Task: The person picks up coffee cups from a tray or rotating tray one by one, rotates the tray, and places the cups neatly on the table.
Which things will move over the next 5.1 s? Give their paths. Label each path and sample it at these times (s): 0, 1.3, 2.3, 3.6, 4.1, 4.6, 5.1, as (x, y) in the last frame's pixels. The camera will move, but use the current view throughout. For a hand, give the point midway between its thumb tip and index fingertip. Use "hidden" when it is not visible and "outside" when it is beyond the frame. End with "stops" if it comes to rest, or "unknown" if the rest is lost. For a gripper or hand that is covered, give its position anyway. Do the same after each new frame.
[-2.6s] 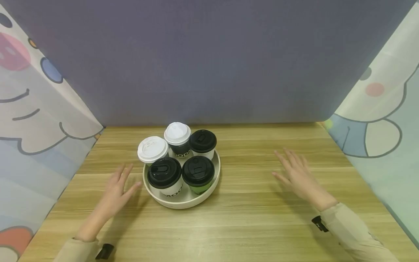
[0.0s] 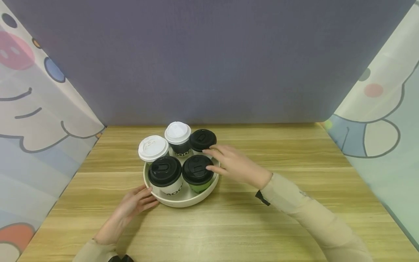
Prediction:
green coffee cup with black lid: (198, 173) (198, 173) (198, 168) (232, 147) (245, 142) (255, 140) (263, 138)
right hand: (204, 161) (184, 177) (186, 168) (225, 143) (238, 136) (249, 132) (258, 131)

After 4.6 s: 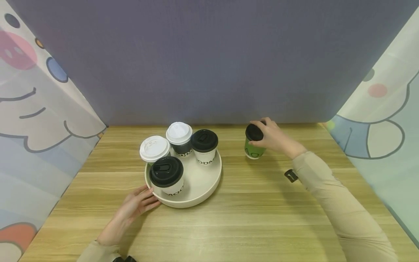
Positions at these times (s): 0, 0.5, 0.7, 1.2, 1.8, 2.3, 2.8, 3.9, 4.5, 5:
green coffee cup with black lid: (257, 140) (264, 139) (266, 139) stops
right hand: (251, 132) (260, 131) (262, 131) (264, 131) (264, 131) (262, 132) (261, 133) (249, 136) (221, 165) (201, 186)

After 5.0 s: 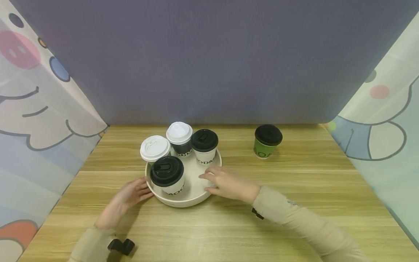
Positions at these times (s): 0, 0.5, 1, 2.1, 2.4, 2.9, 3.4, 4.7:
white coffee cup with black lid: (168, 175) (168, 175) (169, 176) (179, 178) (182, 178) (182, 178) (182, 178) (189, 176)
left hand: (144, 181) (145, 179) (146, 180) (154, 195) (154, 196) (152, 193) (151, 190) (157, 197)
right hand: (201, 186) (193, 199) (195, 203) (211, 191) (213, 188) (207, 195) (200, 200) (210, 192)

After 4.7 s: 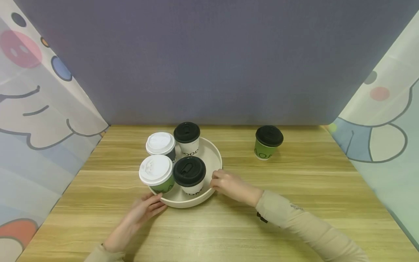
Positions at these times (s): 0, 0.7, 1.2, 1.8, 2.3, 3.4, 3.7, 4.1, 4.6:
white coffee cup with black lid: (190, 176) (192, 175) (192, 175) (192, 175) (192, 175) (192, 172) (197, 162) (207, 146) (224, 138)
right hand: (211, 192) (214, 186) (210, 162) (190, 164) (179, 174) (181, 176) (186, 164) (198, 145) (217, 132)

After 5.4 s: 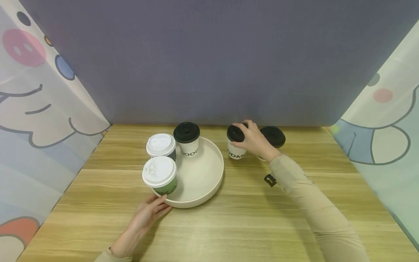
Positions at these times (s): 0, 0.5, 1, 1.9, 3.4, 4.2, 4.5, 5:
left hand: (161, 198) (161, 198) (161, 198) (160, 198) (143, 176) (145, 177) (143, 178) (144, 182)
right hand: (232, 134) (232, 137) (233, 139) (233, 138) (196, 199) (199, 205) (200, 202) (207, 199)

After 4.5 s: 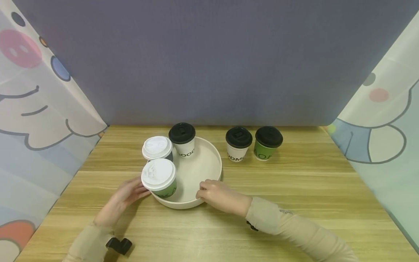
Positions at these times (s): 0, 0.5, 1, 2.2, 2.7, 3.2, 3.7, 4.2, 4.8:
left hand: (141, 179) (142, 183) (144, 189) (141, 186) (142, 186) (145, 189) (150, 196) (155, 199) (157, 200)
right hand: (198, 203) (205, 200) (209, 194) (198, 203) (197, 204) (202, 200) (209, 194) (214, 189) (215, 188)

